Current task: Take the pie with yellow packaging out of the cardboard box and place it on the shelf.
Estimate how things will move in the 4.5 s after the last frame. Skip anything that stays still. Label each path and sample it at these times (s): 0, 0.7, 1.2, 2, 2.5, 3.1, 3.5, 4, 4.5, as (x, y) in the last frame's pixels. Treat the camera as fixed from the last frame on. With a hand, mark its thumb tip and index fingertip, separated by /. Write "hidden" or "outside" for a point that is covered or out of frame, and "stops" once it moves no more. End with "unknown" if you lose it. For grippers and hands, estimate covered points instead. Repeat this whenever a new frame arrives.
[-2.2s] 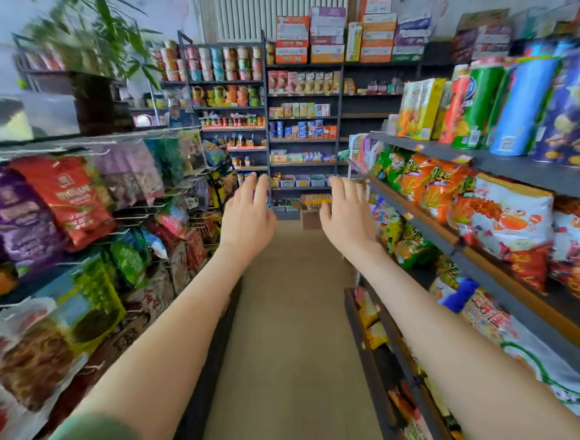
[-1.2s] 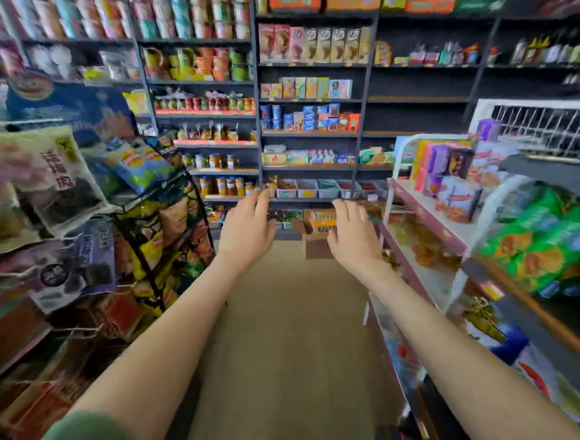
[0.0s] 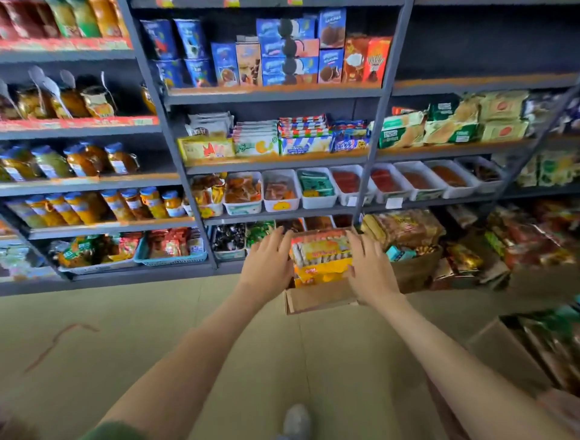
yellow pie multipack with red stripe: (321, 256) (321, 256) (321, 256) (324, 251) (329, 229) (390, 152) (461, 101) outside outside
left hand: (290, 257)/(289, 226) (355, 189)/(352, 177) (328, 249)/(322, 238) (314, 250)/(316, 249) (321, 217)/(325, 220) (371, 171)/(368, 143) (433, 118)/(436, 87) (516, 16)/outside outside
right hand: (353, 266)/(352, 236) (395, 197)/(398, 178) (359, 246)/(353, 229) (339, 263)/(333, 246) (338, 238)/(333, 221) (393, 154)/(386, 140) (467, 106)/(463, 85) outside outside

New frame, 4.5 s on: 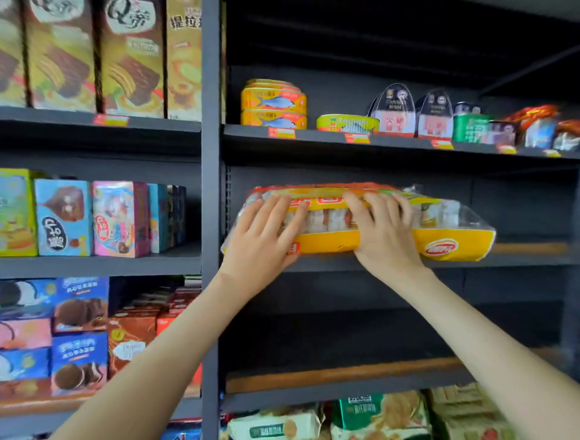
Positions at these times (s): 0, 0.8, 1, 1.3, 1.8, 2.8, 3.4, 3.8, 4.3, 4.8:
yellow pie multipack with red stripe: (349, 220) (304, 205) (291, 203) (286, 205) stops
left hand: (290, 244)/(294, 200) (253, 206)/(244, 178) (241, 206)/(232, 178) (241, 204)/(232, 181) (237, 204)/(231, 185) (242, 212)/(238, 207) outside outside outside outside
right hand: (362, 226)/(352, 192) (309, 195)/(302, 166) (292, 193)/(290, 160) (277, 221)/(269, 168) (275, 223)/(248, 190) (281, 216)/(274, 192) outside outside outside outside

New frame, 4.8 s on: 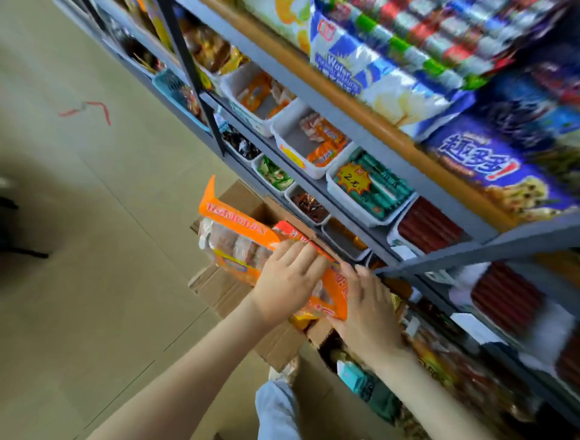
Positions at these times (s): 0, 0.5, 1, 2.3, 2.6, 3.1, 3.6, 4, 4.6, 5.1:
orange pie multipack: (267, 259) outside hidden hidden hidden hidden hidden hidden hidden hidden

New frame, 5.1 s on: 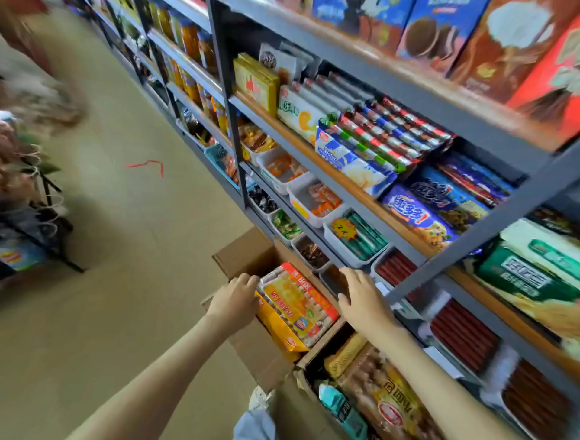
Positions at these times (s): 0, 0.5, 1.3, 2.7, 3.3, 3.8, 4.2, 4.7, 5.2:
yellow pie multipack with red stripe: (292, 308) (292, 308) (279, 283) outside hidden hidden hidden hidden hidden
left hand: (257, 292)/(256, 280) (231, 340)/(238, 321) (264, 310)/(273, 289) outside unknown
right hand: (339, 286)/(340, 263) (283, 325)/(279, 312) (293, 300)/(291, 308) outside unknown

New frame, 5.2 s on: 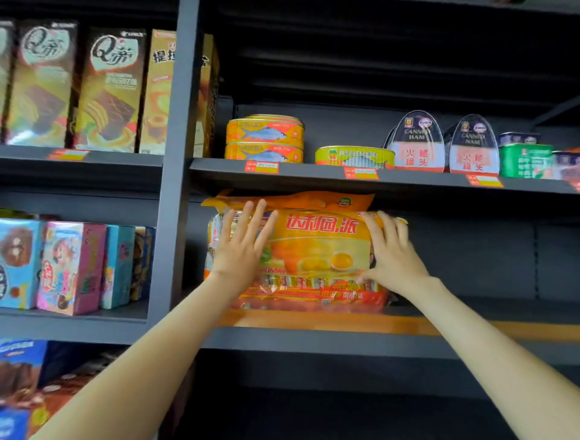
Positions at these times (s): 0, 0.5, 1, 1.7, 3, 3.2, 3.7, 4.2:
yellow pie multipack with red stripe: (304, 257) (282, 256) (284, 254) (294, 252) stops
left hand: (264, 261)/(270, 208) (235, 269)/(256, 217) (265, 280)/(270, 232) (276, 373)/(275, 345) unknown
right hand: (352, 279)/(366, 209) (326, 273)/(335, 208) (351, 288)/(329, 240) (306, 387)/(299, 355) unknown

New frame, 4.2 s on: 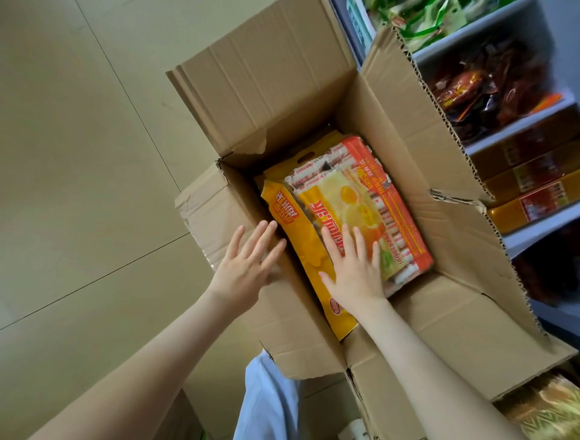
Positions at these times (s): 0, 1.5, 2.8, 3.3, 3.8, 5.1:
yellow pie multipack with red stripe: (347, 229) (393, 259) hidden hidden hidden hidden
left hand: (251, 282)/(274, 238) (336, 206)/(344, 207) unknown
right hand: (321, 273)/(329, 226) (425, 283)/(421, 297) unknown

